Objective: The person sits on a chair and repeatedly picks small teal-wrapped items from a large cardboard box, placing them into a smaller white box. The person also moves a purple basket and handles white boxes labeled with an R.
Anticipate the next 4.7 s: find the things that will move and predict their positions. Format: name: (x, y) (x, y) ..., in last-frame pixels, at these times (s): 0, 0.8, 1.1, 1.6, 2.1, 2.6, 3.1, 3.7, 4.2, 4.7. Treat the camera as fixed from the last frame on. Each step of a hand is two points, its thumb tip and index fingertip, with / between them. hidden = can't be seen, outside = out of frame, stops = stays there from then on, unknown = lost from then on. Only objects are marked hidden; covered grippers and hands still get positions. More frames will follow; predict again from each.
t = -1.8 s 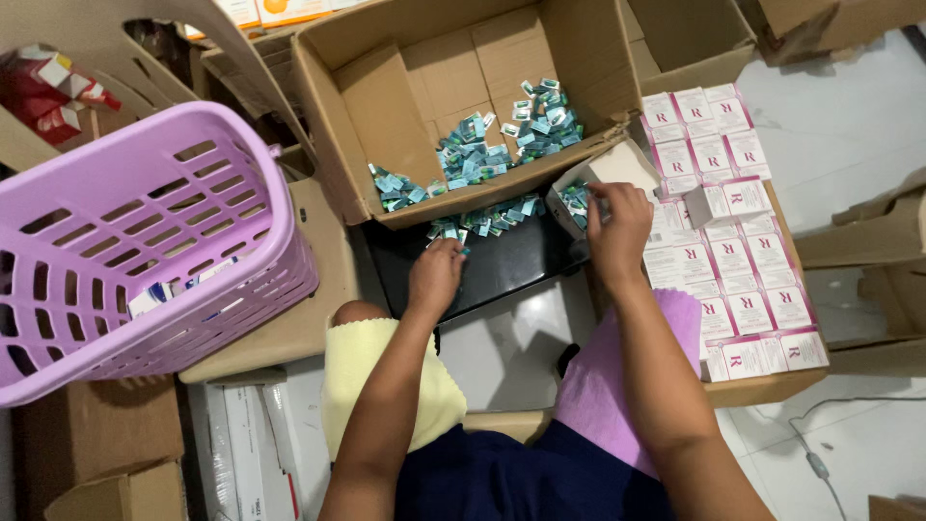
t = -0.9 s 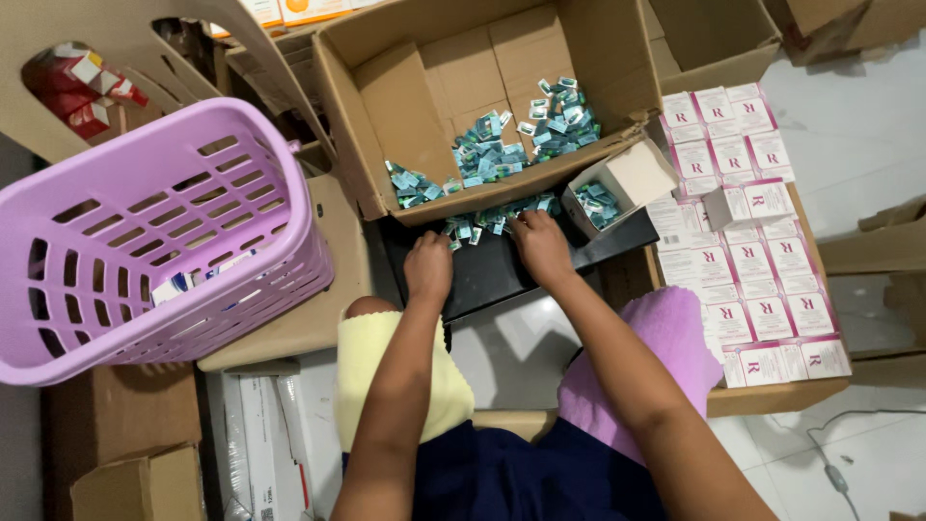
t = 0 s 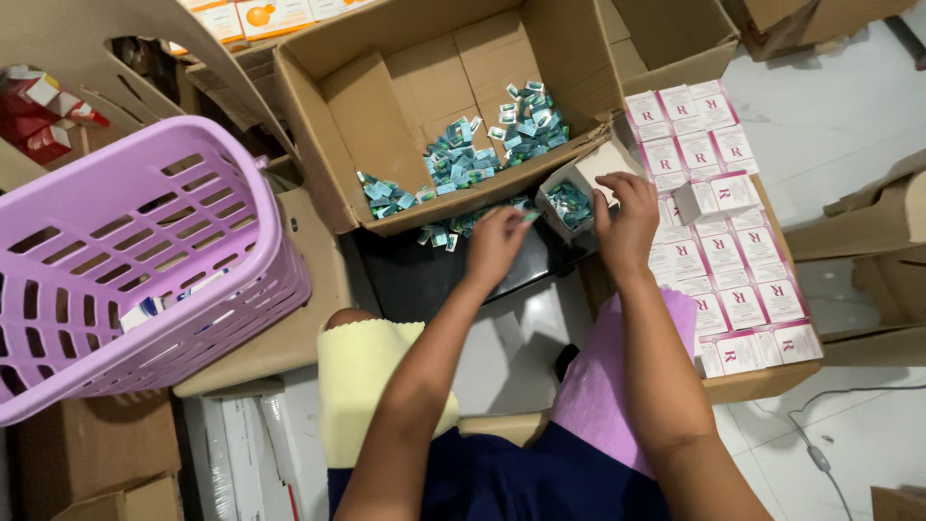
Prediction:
small teal packet: hidden (487, 233) (566, 210) hidden hidden hidden hidden hidden hidden hidden
small teal packet: hidden hidden (476, 254) (546, 219) hidden hidden hidden hidden hidden hidden
small teal packet: hidden hidden hidden hidden hidden (466, 261) (527, 215) hidden hidden hidden
left hand: (528, 223)/(523, 215) (461, 265)/(466, 263) (460, 260)/(464, 257) (546, 222)/(551, 209) (473, 273)/(476, 266) (471, 261)/(470, 248) (537, 221)/(536, 203) (467, 268)/(463, 265) (529, 231)/(528, 224) (463, 269)/(463, 260)
right hand: (596, 192)/(599, 180) (494, 254)/(494, 248) (558, 210)/(558, 196) (591, 199)/(592, 190) (504, 239)/(499, 230) (581, 203)/(580, 193) (589, 205)/(586, 195) (500, 246)/(496, 240) (602, 191)/(604, 180) (515, 235)/(512, 226)

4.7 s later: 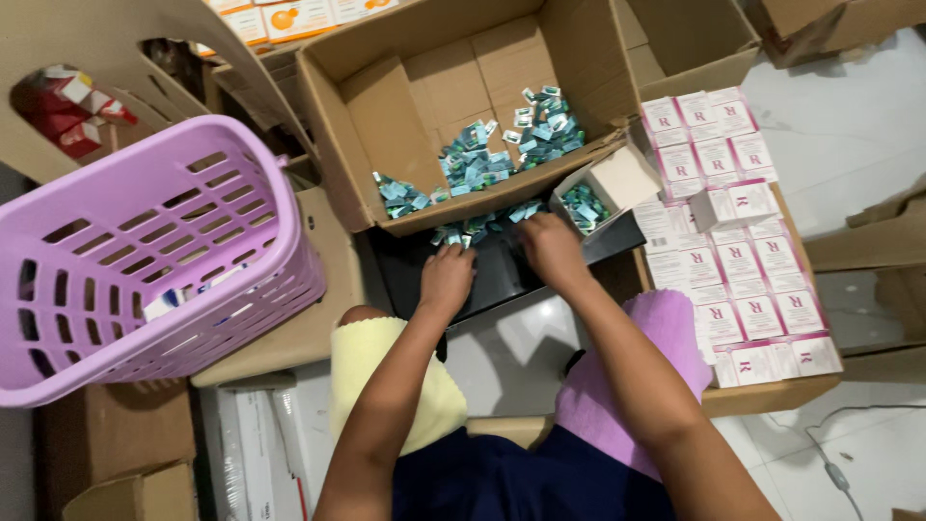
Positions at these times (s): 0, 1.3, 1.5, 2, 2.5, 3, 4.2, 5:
left hand: (472, 271)/(471, 261) (493, 235)/(488, 222) (436, 253)/(426, 228) (440, 251)/(431, 239) (468, 260)/(460, 248) (503, 240)/(499, 225) (486, 248)/(483, 242) (460, 259)/(454, 242)
right hand: (523, 237)/(520, 228) (548, 220)/(543, 211) (492, 246)/(485, 234) (532, 215)/(528, 210) (608, 190)/(609, 176) (569, 211)/(565, 199) (573, 202)/(571, 194) (495, 247)/(483, 231)

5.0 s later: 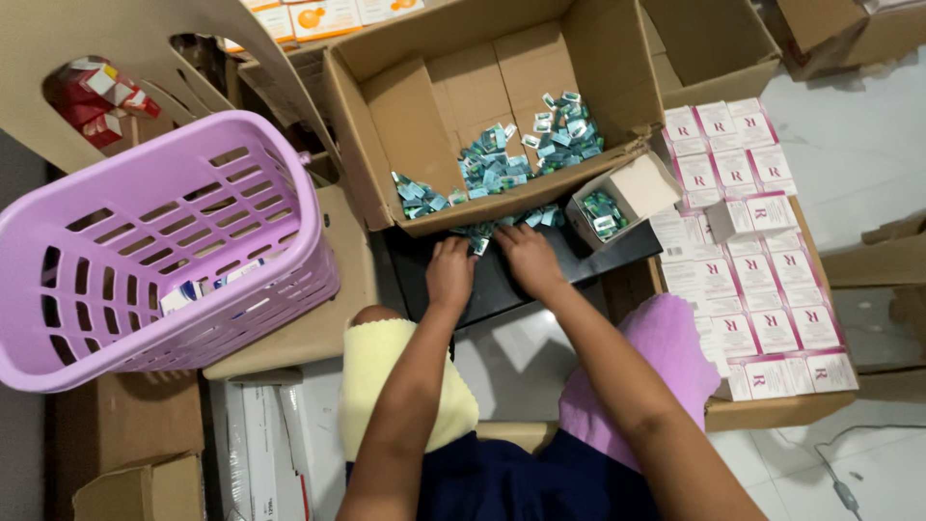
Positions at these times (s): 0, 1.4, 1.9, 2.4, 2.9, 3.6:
small teal packet: hidden (458, 252) (522, 230) hidden hidden hidden
small teal packet: hidden hidden hidden hidden (482, 256) (555, 217)
left hand: (475, 259)/(469, 242) (475, 248)/(466, 246) (526, 230)/(518, 224) (500, 258)/(497, 237) (482, 260)/(482, 251) (558, 225)/(560, 204)
right hand: (510, 249)/(499, 233) (500, 263)/(491, 252) (608, 200)/(607, 192) (538, 232)/(532, 221) (520, 234)/(515, 227) (599, 206)/(598, 193)

